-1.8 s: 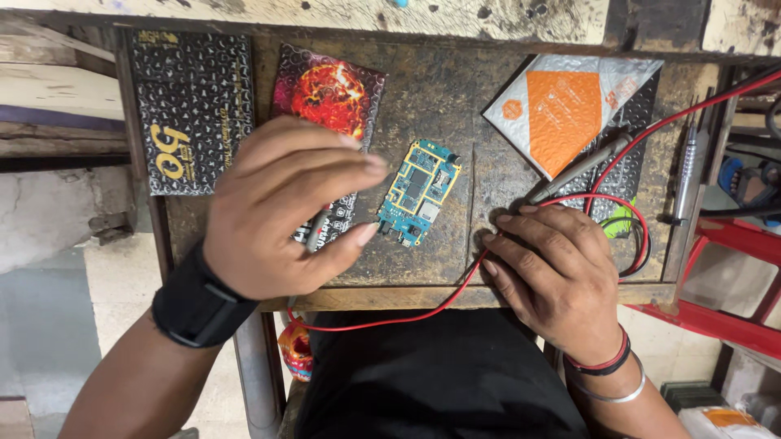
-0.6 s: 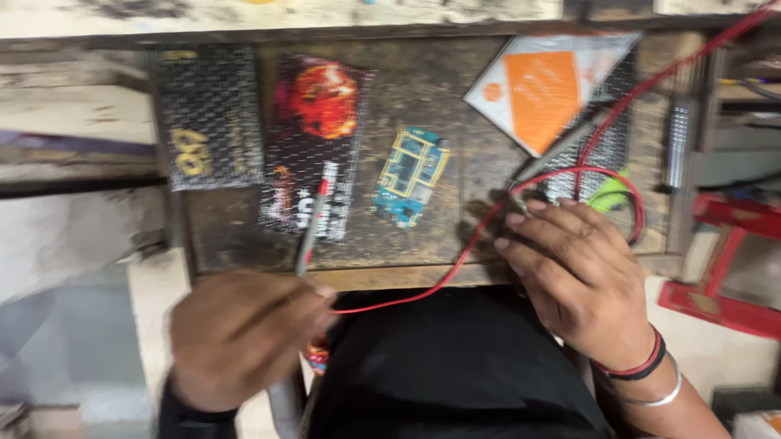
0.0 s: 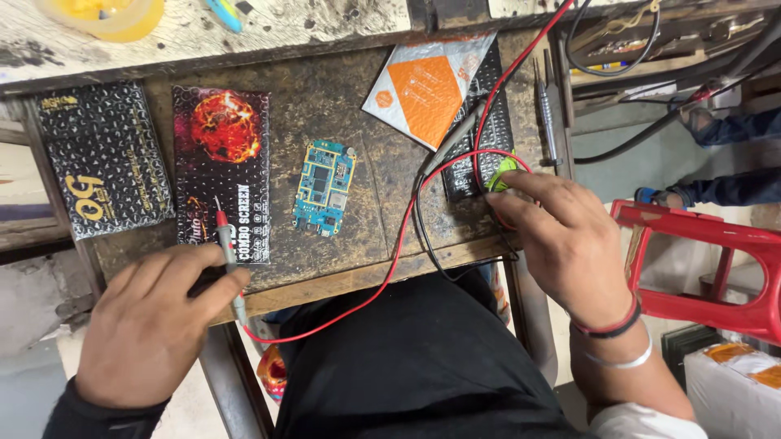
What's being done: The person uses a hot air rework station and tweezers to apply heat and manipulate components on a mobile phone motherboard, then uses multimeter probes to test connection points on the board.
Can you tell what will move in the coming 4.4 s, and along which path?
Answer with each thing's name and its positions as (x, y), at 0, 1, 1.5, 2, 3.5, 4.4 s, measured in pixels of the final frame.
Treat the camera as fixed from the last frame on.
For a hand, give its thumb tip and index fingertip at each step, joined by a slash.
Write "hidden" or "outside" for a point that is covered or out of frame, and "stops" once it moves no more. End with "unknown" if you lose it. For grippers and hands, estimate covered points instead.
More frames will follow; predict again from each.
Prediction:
grey multimeter probe with red lead: (231, 262) (207, 293) (234, 255) (233, 165) (253, 184) (257, 188)
grey multimeter probe with black lead: (453, 138) (542, 192) (449, 214) (374, 211) (375, 235) (431, 188)
blue phone motherboard: (325, 187) (325, 187) (325, 187) (323, 174) (324, 155) (311, 142)
left hand: (206, 308)/(240, 271) (240, 267)/(214, 268) (263, 235)/(253, 228) (247, 167)/(255, 154) (280, 188)/(270, 165) (279, 192)/(285, 174)
right hand: (516, 214)/(496, 193) (490, 205)/(470, 194) (430, 205)/(401, 177) (350, 208)/(329, 172) (347, 226)/(336, 189) (398, 175)/(409, 165)

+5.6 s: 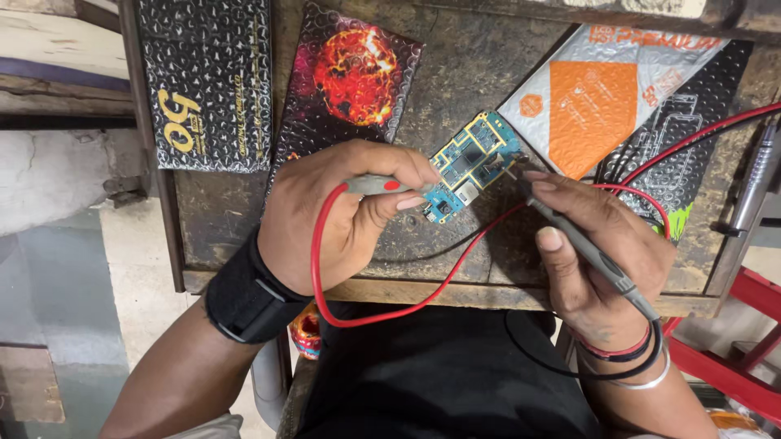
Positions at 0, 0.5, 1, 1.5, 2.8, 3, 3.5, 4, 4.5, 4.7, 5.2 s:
grey multimeter probe with black lead: (583, 248) (589, 254) (586, 256) (585, 253) (567, 210) (570, 209) (563, 205) stops
left hand: (422, 198)/(411, 178) (418, 189)/(397, 175) (417, 188)/(404, 169) (418, 184)/(404, 171) (414, 187)/(400, 172) (413, 185)/(400, 170) (410, 186)/(397, 171) (404, 186)/(401, 169) (405, 186)/(400, 170) (404, 185)/(398, 170) (410, 185)/(398, 171)
right hand: (538, 218)/(548, 192) (535, 215)/(550, 200) (531, 215)/(543, 199) (532, 211)/(543, 196) (510, 175)/(525, 158) (507, 173)/(525, 159) (498, 174)/(516, 157) stops

